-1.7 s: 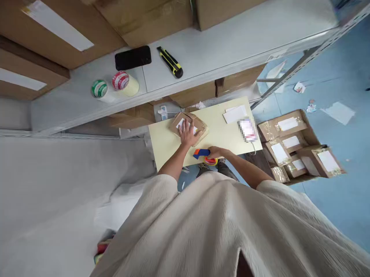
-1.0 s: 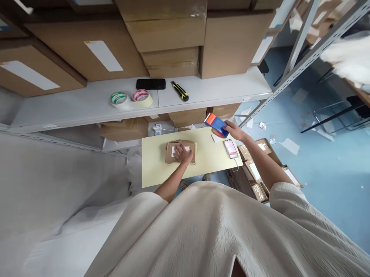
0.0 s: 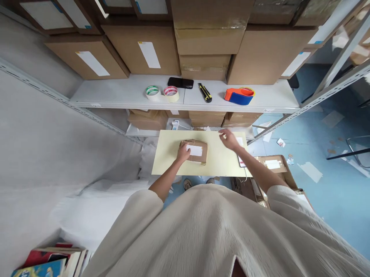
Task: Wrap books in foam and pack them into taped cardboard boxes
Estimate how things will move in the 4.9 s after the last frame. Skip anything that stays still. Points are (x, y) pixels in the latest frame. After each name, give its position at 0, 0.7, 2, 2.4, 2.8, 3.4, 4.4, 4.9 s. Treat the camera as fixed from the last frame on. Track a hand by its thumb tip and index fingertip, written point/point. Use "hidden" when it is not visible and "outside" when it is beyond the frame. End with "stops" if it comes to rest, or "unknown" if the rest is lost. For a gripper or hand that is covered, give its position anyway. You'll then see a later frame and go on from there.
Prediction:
left hand: (189, 150)/(190, 143) (187, 143)/(181, 134) (195, 147)/(197, 139) (216, 146)/(220, 140) (225, 154)/(227, 151) (225, 157)/(225, 154) (232, 149)/(232, 146) (237, 149)/(236, 140)
right hand: (218, 135)/(217, 132) (207, 143)/(213, 137) (208, 146)/(212, 147) (227, 151)/(227, 150) (230, 148)/(228, 143) (229, 147)/(227, 144) (248, 138)/(247, 138) (253, 142)/(251, 144)

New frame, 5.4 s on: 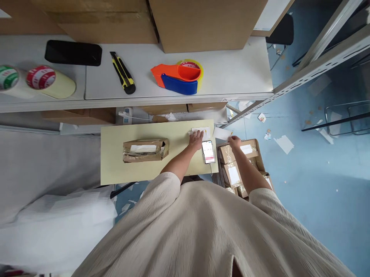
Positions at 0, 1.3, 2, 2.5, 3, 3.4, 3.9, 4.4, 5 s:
white adhesive label: (222, 134) (131, 158) (108, 173) (100, 176) (114, 158) (121, 150) (112, 147) (135, 150) (148, 151)
white label backing paper: hidden hidden hidden hidden (84, 177) (47, 187) hidden hidden hidden
left hand: (205, 145)/(204, 131) (125, 168)/(123, 164) (90, 188)/(94, 180) (84, 190)/(84, 184) (74, 182)/(65, 183) (52, 186)/(49, 186) (73, 170)/(76, 169) (122, 160)/(116, 155) (133, 161)/(130, 156)
right hand: (228, 136)/(228, 138) (129, 164)/(132, 162) (104, 177)/(104, 177) (92, 182)/(99, 183) (111, 160)/(116, 161) (108, 155)/(113, 153) (99, 157)/(109, 152) (134, 163)/(141, 159) (155, 160)/(156, 155)

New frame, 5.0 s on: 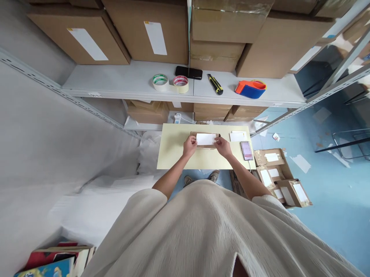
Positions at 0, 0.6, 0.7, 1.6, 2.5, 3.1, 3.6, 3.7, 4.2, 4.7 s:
small taped cardboard box: (205, 141) (205, 141) (205, 141) (205, 140) (204, 141) (244, 151) (292, 183) (294, 189) (290, 203) (287, 194)
white adhesive label: (206, 138) (206, 140) (206, 140) (204, 139) (206, 140) (245, 149) (292, 180) (295, 186) (286, 194) (279, 182)
left hand: (196, 143)/(196, 139) (196, 143)/(198, 140) (199, 145)/(203, 138) (201, 149)/(202, 137) unknown
right hand: (215, 143)/(214, 141) (213, 143)/(212, 140) (210, 143)/(210, 139) (207, 144)/(205, 138) (212, 147)/(215, 142) (250, 159)/(257, 154) unknown

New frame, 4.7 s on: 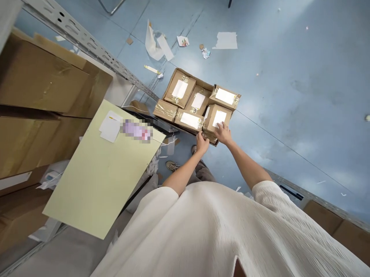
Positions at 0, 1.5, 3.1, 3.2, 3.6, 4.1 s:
small taped cardboard box: (217, 121) (218, 129) hidden hidden hidden hidden
left hand: (208, 139)/(202, 129) (166, 156)/(162, 150) (155, 260)/(151, 256) (159, 262)/(154, 258) outside outside
right hand: (214, 132)/(217, 123) (184, 138)/(182, 134) (148, 231)/(147, 230) (149, 235)/(148, 233) (154, 260)/(154, 257) outside

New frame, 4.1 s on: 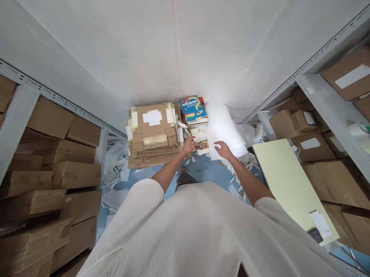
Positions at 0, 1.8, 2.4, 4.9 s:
blue book with banana cover: (193, 109) (230, 125) (278, 150) (287, 181)
left hand: (196, 143)/(197, 138) (221, 136)/(221, 131) (263, 155)/(264, 152) (278, 176)/(277, 174)
right hand: (216, 146)/(213, 144) (237, 131)/(234, 133) (278, 159)/(278, 160) (289, 190)/(287, 190)

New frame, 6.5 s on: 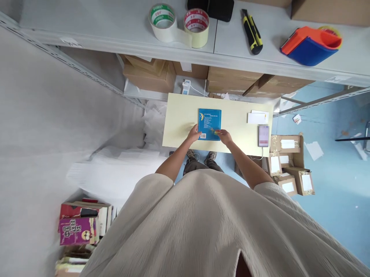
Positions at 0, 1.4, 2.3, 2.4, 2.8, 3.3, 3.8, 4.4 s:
orange and blue tape dispenser: (311, 46) (311, 46) (311, 46) (311, 46) (311, 46) (311, 46) (311, 46) (303, 48)
blue book with banana cover: (209, 125) (196, 127) (191, 123) (189, 121) (180, 113) stops
right hand: (215, 133)/(216, 131) (197, 135)/(199, 134) (203, 146)/(197, 136) (200, 144)/(195, 134) (190, 139)/(186, 128) (190, 135)/(187, 124) (242, 119)/(245, 109) (307, 61)/(319, 39)

